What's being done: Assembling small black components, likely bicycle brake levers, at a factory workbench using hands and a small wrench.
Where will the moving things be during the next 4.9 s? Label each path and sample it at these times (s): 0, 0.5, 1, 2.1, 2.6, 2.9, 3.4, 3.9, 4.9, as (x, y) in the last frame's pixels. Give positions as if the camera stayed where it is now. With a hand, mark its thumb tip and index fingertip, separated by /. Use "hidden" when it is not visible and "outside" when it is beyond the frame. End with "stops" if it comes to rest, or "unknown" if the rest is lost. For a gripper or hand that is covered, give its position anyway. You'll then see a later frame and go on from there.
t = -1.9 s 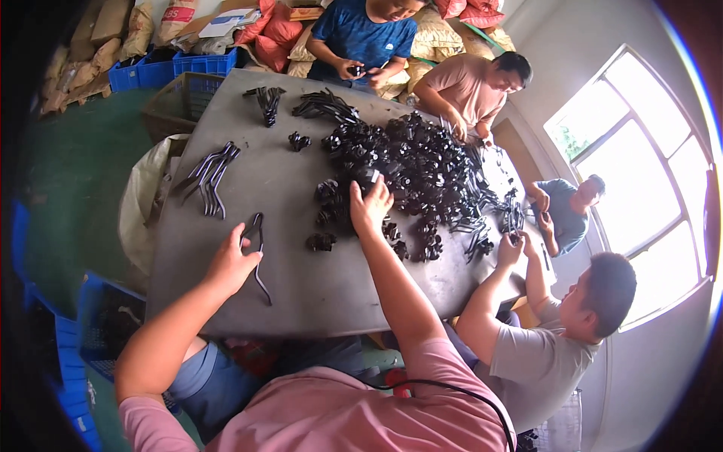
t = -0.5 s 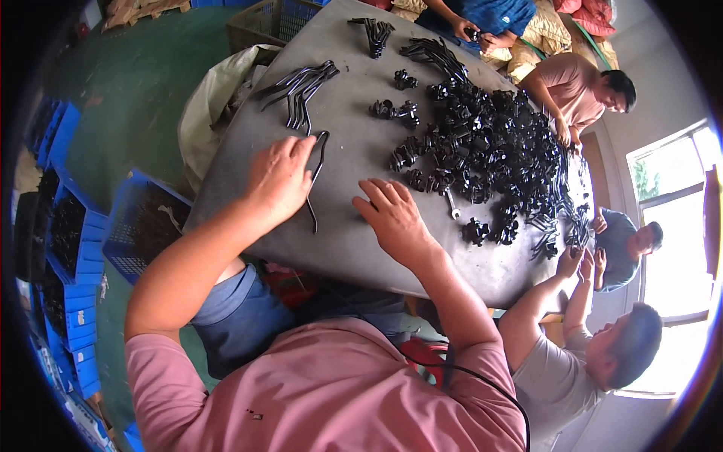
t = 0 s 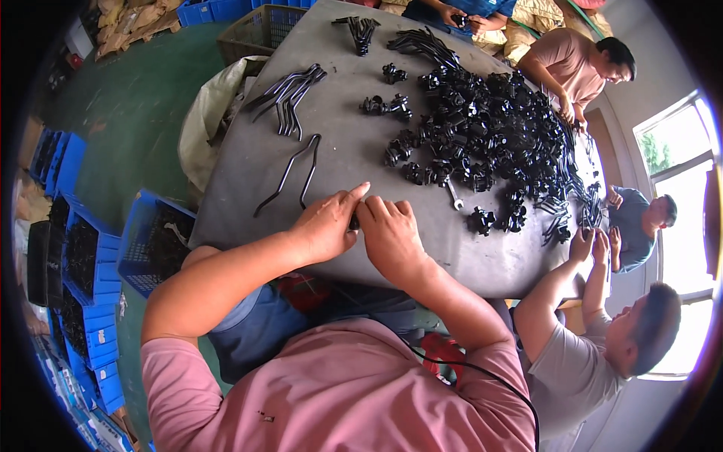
black metal clamp: (355, 220) (368, 220) (367, 216) (355, 182) (352, 181) (351, 180) (356, 189) (360, 212) (366, 207)
small silver wrench: (453, 193) (453, 193) (453, 193) (465, 191) (460, 202) (413, 196) (399, 195) (406, 240) (438, 215)
left hand: (353, 233)/(366, 185) (357, 223)/(365, 201) (360, 218)/(368, 196) (362, 198)/(361, 178) (361, 189)/(353, 171) (359, 186)/(350, 165) (360, 194)/(356, 173) (352, 222)/(353, 210) (355, 209)/(359, 189)
right hand: (373, 229)/(364, 208) (380, 216)/(384, 218) (380, 218)/(387, 219) (475, 207)/(482, 215) (434, 203)/(440, 200) (412, 190)/(399, 180) (401, 188)/(389, 184) (387, 232)/(381, 226) (382, 219)/(386, 210)

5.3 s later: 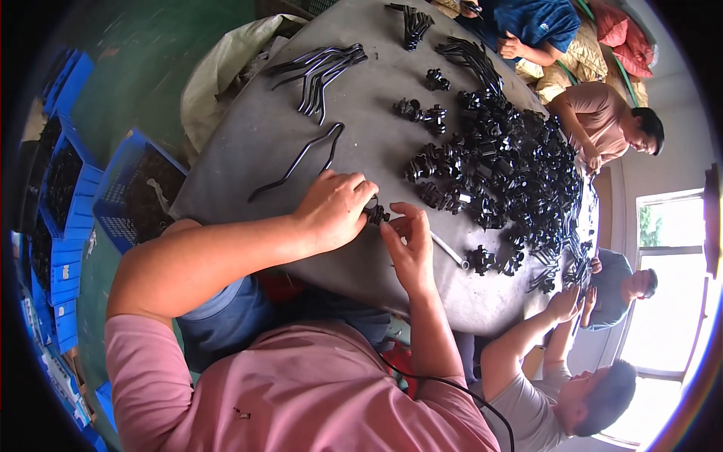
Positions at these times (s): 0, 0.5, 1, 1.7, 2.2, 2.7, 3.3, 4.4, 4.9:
bent black wire rail: (307, 159) (307, 159) (307, 159) (307, 159) (315, 168) (334, 183) (325, 196) stops
black metal clamp: (375, 214) (377, 211) (372, 212) (375, 213) (356, 203) (364, 191) (326, 181) stops
left hand: (359, 213)/(371, 192) (362, 213)/(375, 189) (358, 212)/(373, 186) (355, 215)/(371, 187) (291, 189)/(287, 168) (317, 205)/(316, 178) (315, 194)/(324, 167) (310, 189)/(314, 167) (313, 187)/(317, 166)
right hand: (386, 221)/(391, 215) (389, 221)/(394, 211) (404, 225)/(406, 208) (381, 228)/(392, 200) (369, 218)/(368, 185) (381, 206)/(377, 176) (349, 194)/(340, 163) (349, 187)/(343, 160) (346, 189)/(349, 161)

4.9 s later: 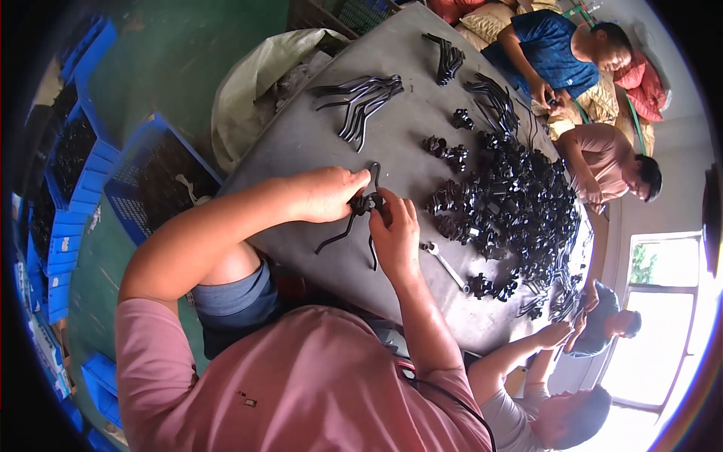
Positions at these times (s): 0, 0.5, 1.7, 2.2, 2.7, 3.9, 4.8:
small black clamp plate: hidden (413, 249) (399, 225) (377, 212) (376, 210) hidden hidden
small black clamp plate: hidden hidden hidden hidden hidden (407, 243) (385, 236)
left hand: (347, 210)/(354, 192) (347, 220)/(363, 188) (354, 221)/(372, 193) (354, 221)/(371, 193) (357, 221)/(371, 191) (354, 212)/(341, 190) (358, 199)/(348, 201)
right hand: (376, 214)/(382, 190) (370, 216)/(376, 200) (402, 228)/(401, 218) (380, 209)/(384, 209) (373, 209)/(382, 210) (398, 247)/(414, 233) (383, 246)/(391, 230)

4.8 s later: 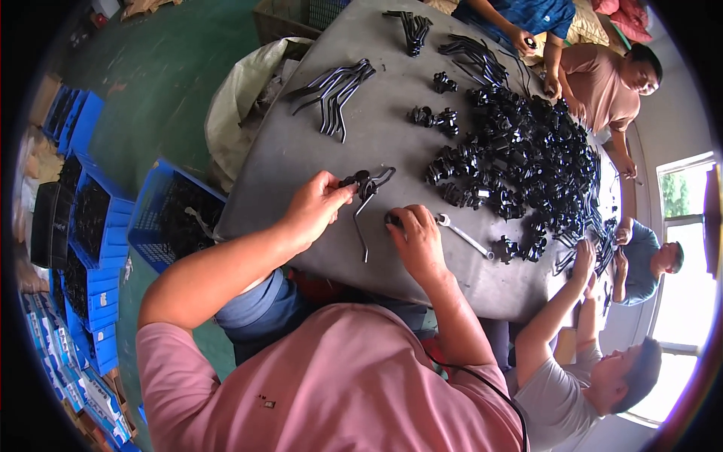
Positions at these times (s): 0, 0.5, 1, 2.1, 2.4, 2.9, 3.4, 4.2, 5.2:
bent black wire rail: (364, 207) (364, 214) (365, 210) (376, 220) (375, 221) (374, 221) (374, 217) (374, 209) (377, 208)
black metal clamp: (360, 183) (365, 188) (366, 186) (373, 198) (373, 197) (373, 196) (369, 195) stops
small silver wrench: (465, 237) (465, 237) (465, 237) (465, 237) (465, 237) (465, 237) (473, 239) (434, 238) (435, 191)
small black clamp plate: (392, 218) (376, 197) (373, 193) (383, 208) (381, 207) (380, 208) (378, 206) (380, 200) (382, 199)
small dark nut: hidden hidden (437, 222) (404, 214) (394, 211) (388, 211) (384, 210) (387, 203) (393, 201)
left hand: (353, 188)/(345, 193) (358, 193)/(350, 199) (357, 190)/(350, 193) (365, 202)/(354, 199) (365, 202)/(355, 199) (364, 204)/(353, 202) (362, 205)/(349, 195) (354, 211)/(349, 181) (356, 211)/(351, 188)
right hand: (393, 228)/(396, 211) (375, 205)/(385, 194) (438, 229)/(445, 217) (393, 208)/(399, 214) (402, 207)/(396, 220) (387, 212)/(397, 216) (424, 228)/(428, 226) (419, 237)/(417, 231) (422, 190)/(420, 191)

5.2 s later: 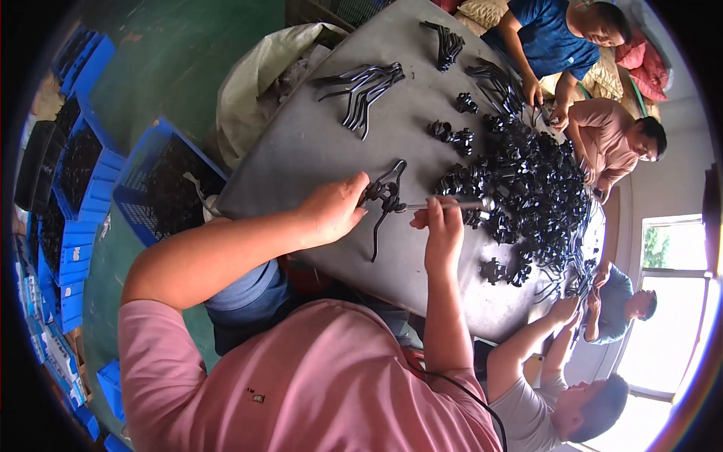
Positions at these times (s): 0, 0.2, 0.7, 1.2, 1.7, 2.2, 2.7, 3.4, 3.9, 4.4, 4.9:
bent black wire rail: (384, 211) (379, 214) (142, 153) hidden hidden hidden hidden hidden hidden hidden hidden
black metal clamp: (381, 193) (380, 195) (140, 156) hidden hidden hidden hidden hidden hidden hidden hidden
small silver wrench: (445, 206) (465, 202) (435, 246) (435, 246) (435, 246) (435, 246) (462, 242) (466, 254) stops
bent black wire rail: hidden hidden hidden (369, 97) (364, 91) (361, 187) (349, 175) stops
black metal clamp: hidden hidden hidden (463, 218) (453, 230) (407, 216) (411, 229) stops
left hand: (362, 211)/(363, 187) (363, 206)/(360, 183) (141, 165)/(138, 151) (362, 100)/(358, 75) (369, 94)/(355, 68) (366, 189)/(353, 149) (402, 234)/(426, 207) (395, 233)/(416, 207) (403, 224)/(412, 206) stops
right hand: (432, 202)/(428, 203) (447, 198)/(438, 205) (443, 248)/(455, 245) (456, 224)/(470, 214) (451, 241)/(459, 236) (411, 232)/(421, 223) (457, 249)/(466, 240) (407, 236)/(423, 215) (424, 227)/(425, 230) (425, 237)/(431, 230) (419, 236)/(426, 230)

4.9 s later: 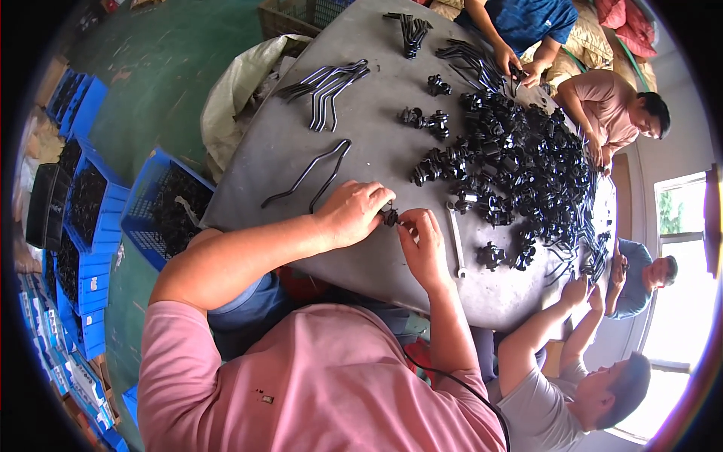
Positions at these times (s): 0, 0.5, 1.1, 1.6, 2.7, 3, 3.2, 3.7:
bent black wire rail: (314, 174) (314, 174) (314, 174) (314, 174) (314, 174) (321, 181) (330, 189) (347, 205)
black metal clamp: (390, 216) (392, 213) (393, 213) (397, 216) (378, 199) (376, 198) (372, 196) (369, 191)
left hand: (378, 218)/(391, 198) (381, 215)/(391, 196) (381, 215)/(393, 194) (385, 217)/(396, 196) (360, 197)/(369, 167) (309, 181)/(305, 159) (316, 193)/(307, 180) (340, 190)/(338, 173)
right hand: (399, 226)/(406, 219) (399, 227)/(405, 218) (406, 220)/(410, 213) (405, 222)/(409, 215) (398, 223)/(404, 215) (379, 213)/(392, 186) (381, 209)/(384, 181) (384, 206)/(380, 180)

